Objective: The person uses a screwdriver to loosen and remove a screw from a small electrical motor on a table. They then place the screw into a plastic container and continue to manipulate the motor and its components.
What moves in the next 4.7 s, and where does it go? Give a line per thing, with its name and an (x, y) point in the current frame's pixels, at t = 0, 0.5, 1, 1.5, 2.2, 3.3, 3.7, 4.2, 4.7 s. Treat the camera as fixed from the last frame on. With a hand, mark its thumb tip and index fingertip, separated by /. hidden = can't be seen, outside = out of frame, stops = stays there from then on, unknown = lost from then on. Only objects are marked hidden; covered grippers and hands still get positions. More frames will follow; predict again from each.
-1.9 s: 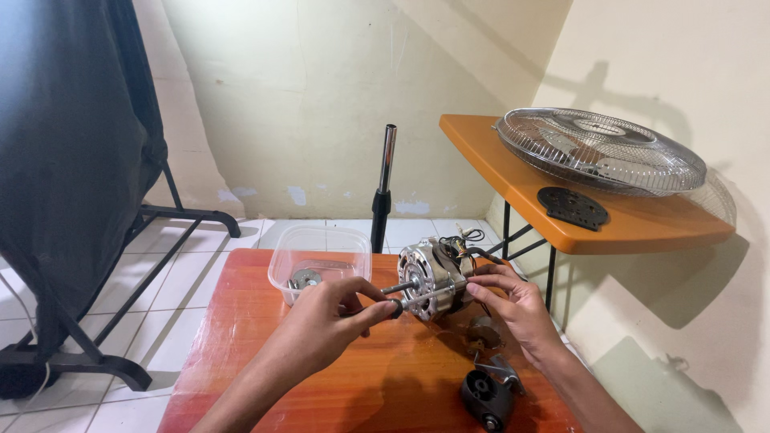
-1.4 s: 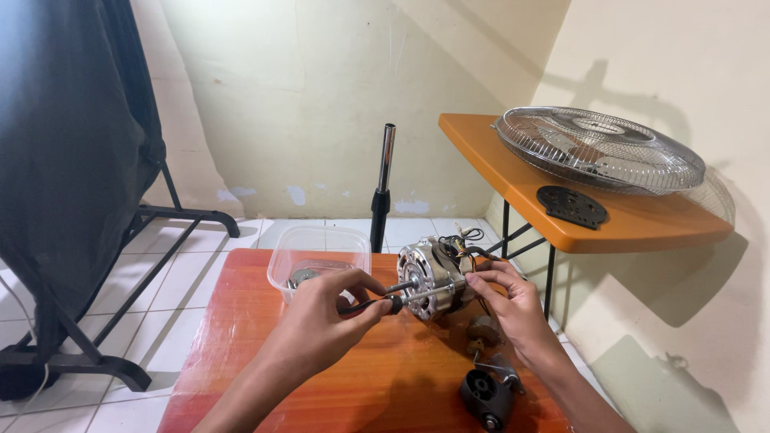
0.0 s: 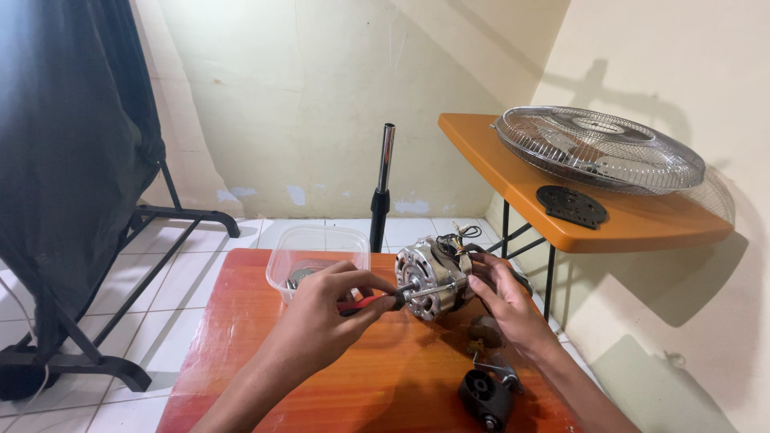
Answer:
red and black screwdriver: (395, 301) (395, 297) (392, 302) (392, 308) (392, 306) (414, 308) stops
left hand: (390, 307)/(392, 296) (387, 295)/(388, 291) (387, 317)/(389, 299) (391, 323)/(393, 301) (386, 302)/(390, 301) (413, 325)/(415, 298) (409, 324)/(418, 296) (409, 322)/(416, 298) (410, 316)/(424, 295)
right hand: (473, 277)/(471, 255) (474, 279)/(459, 277) (474, 285)/(461, 276) (473, 285)/(461, 279) (482, 299)/(494, 275) (434, 310)/(473, 275) stops

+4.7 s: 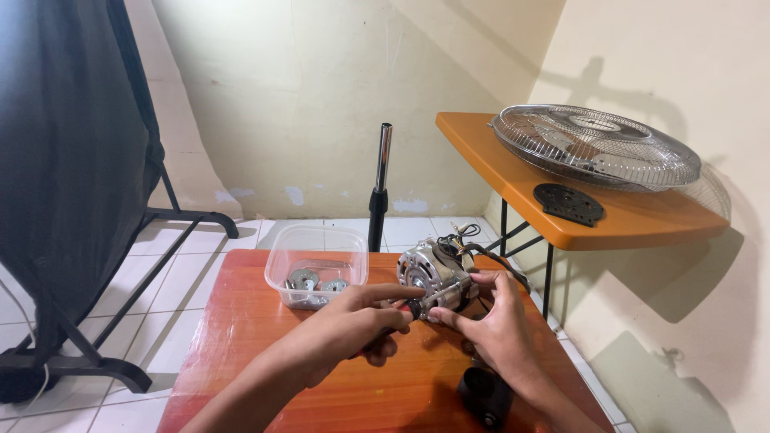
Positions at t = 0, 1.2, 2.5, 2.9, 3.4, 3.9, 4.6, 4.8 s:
red and black screwdriver: (413, 308) (419, 312) (401, 302) (402, 308) (392, 309) (394, 297) (397, 298) (397, 303)
left hand: (409, 316)/(424, 296) (417, 327)/(424, 296) (406, 308)/(399, 294) (408, 314)/(394, 304) (390, 306)/(390, 314) (394, 298)/(396, 300) (399, 311)/(411, 296) (397, 323)/(414, 297)
right hand: (433, 313)/(472, 279) (436, 311)/(473, 276) (428, 319)/(477, 285) (434, 322)/(479, 288) (469, 304)/(481, 279) (472, 291)/(471, 261) stops

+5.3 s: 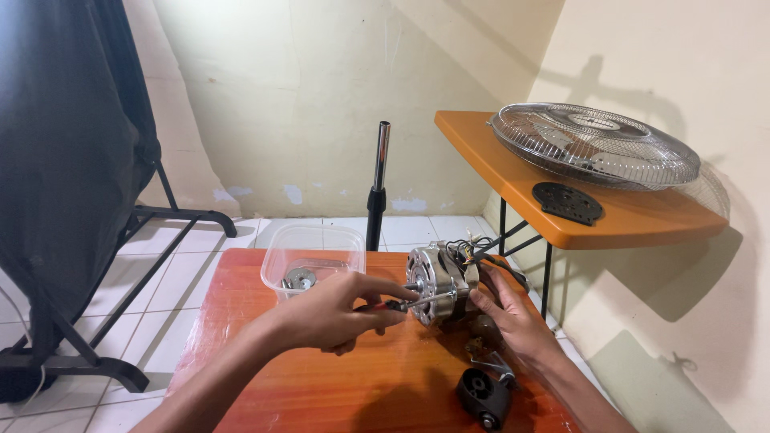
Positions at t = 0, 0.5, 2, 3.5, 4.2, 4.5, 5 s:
red and black screwdriver: (396, 307) (399, 303) (403, 311) (414, 315) (417, 312) (415, 311) (402, 310)
left hand: (399, 319)/(412, 300) (383, 324)/(421, 296) (392, 322)/(422, 299) (425, 324)/(393, 326) (402, 319)/(386, 316) (408, 318)/(388, 314) (406, 321)/(395, 318)
right hand: (477, 291)/(480, 264) (478, 291)/(475, 264) (482, 291)/(477, 265) (478, 288)/(466, 267) (477, 288)/(466, 265) (476, 286)/(464, 266) (472, 294)/(469, 262)

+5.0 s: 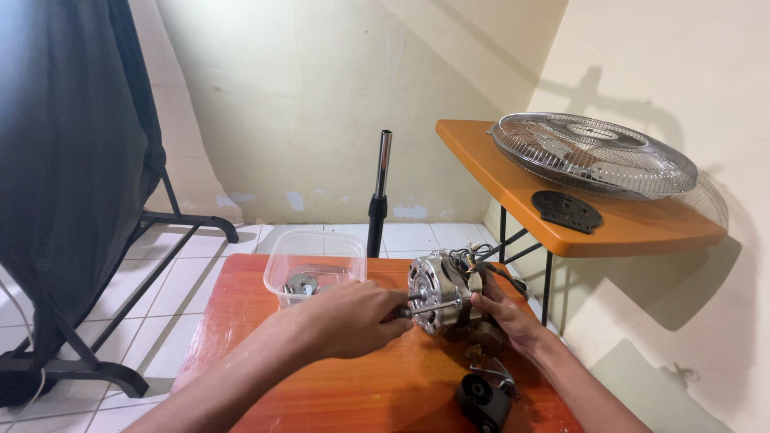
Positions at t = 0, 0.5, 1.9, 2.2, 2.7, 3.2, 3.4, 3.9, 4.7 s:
left hand: (408, 323)/(397, 321) (418, 325)/(384, 337) (410, 327)/(383, 336) (418, 330)/(404, 314) (412, 334)/(391, 315) (410, 327)/(408, 307) (410, 331)/(403, 323) (409, 326)/(425, 309) (410, 329)/(430, 311)
right hand: (474, 299)/(470, 267) (472, 297)/(459, 287) (474, 291)/(464, 271) (478, 285)/(452, 281) (477, 284)/(455, 284) (485, 297)/(462, 295) (483, 301)/(465, 286) (485, 307)/(467, 276) (483, 309)/(469, 275)

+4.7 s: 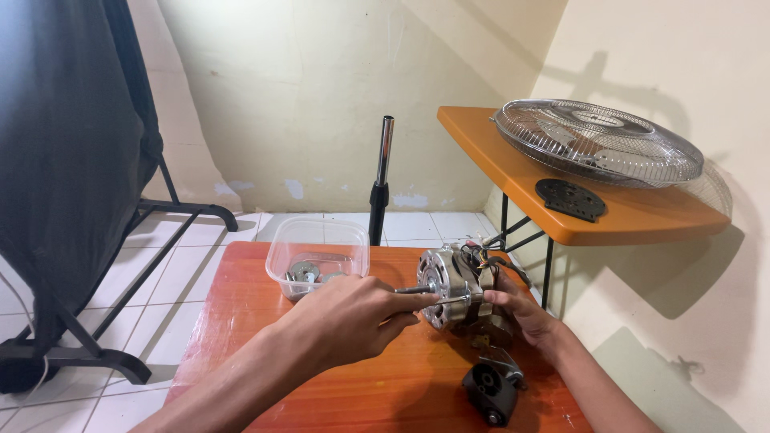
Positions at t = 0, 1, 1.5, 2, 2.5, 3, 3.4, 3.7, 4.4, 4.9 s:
red and black screwdriver: (407, 309) (408, 307) (408, 306) (410, 310) (406, 306) (407, 306) (409, 303) (412, 306) (413, 298) (417, 283)
left hand: (412, 319)/(432, 301) (407, 323)/(415, 302) (415, 320)/(427, 302) (412, 323)/(423, 304) (396, 322)/(401, 294) (406, 321)/(415, 301) (409, 319)/(413, 298) (417, 319)/(417, 301) (403, 314)/(402, 289) (422, 309)/(408, 276)
right hand: (485, 298)/(470, 264) (483, 296)/(481, 257) (482, 297)/(480, 256) (482, 297)/(483, 254) (479, 291)/(480, 253) (481, 294)/(474, 255) (482, 292)/(479, 251) (484, 292)/(479, 250) (484, 284)/(488, 252) (482, 309)/(475, 262)

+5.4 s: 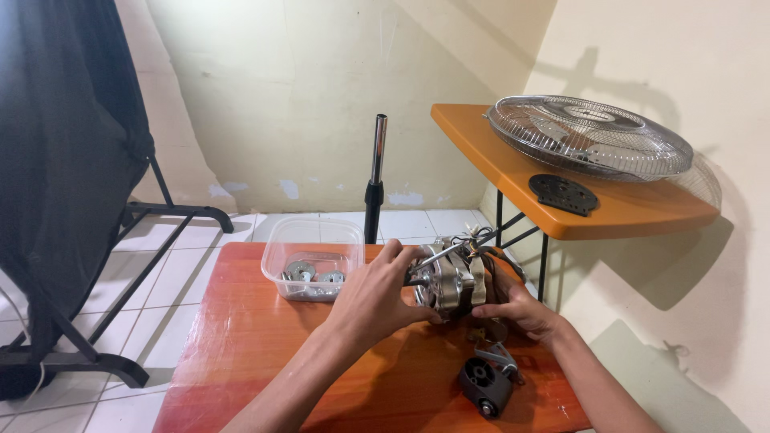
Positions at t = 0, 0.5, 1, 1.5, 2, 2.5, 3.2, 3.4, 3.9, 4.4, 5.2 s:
red and black screwdriver: (409, 273) (405, 283) (409, 279) (401, 280) (400, 277) (396, 275) (377, 256) (302, 241) (270, 248) (352, 238) (392, 264)
metal fan motor: (451, 280) (452, 278) (452, 277) (449, 279) (445, 271) (439, 269) (429, 274) stops
clear plastic container of parts: (313, 259) (313, 259) (313, 259) (313, 259) (313, 259) (313, 259) (313, 259) (313, 259) (321, 240) (405, 215) (449, 235)
left hand: (434, 320)/(420, 253) (393, 286)/(397, 278) (392, 284)/(406, 266) (388, 285)/(394, 273) (385, 283)/(394, 273) (384, 280)/(390, 273) (380, 261)/(384, 246) (315, 241)/(307, 230) (284, 246)/(282, 252) (370, 236)/(354, 225) (405, 268)/(389, 247)
right hand: (475, 316)/(472, 257) (476, 308)/(475, 252) (496, 275)/(458, 274) (489, 272)/(463, 270) (491, 259)/(482, 270) (472, 290)/(468, 233) (461, 262)/(454, 231) (420, 265)/(404, 250) (385, 285)/(367, 269) (447, 244)/(441, 224) (423, 287)/(418, 272)

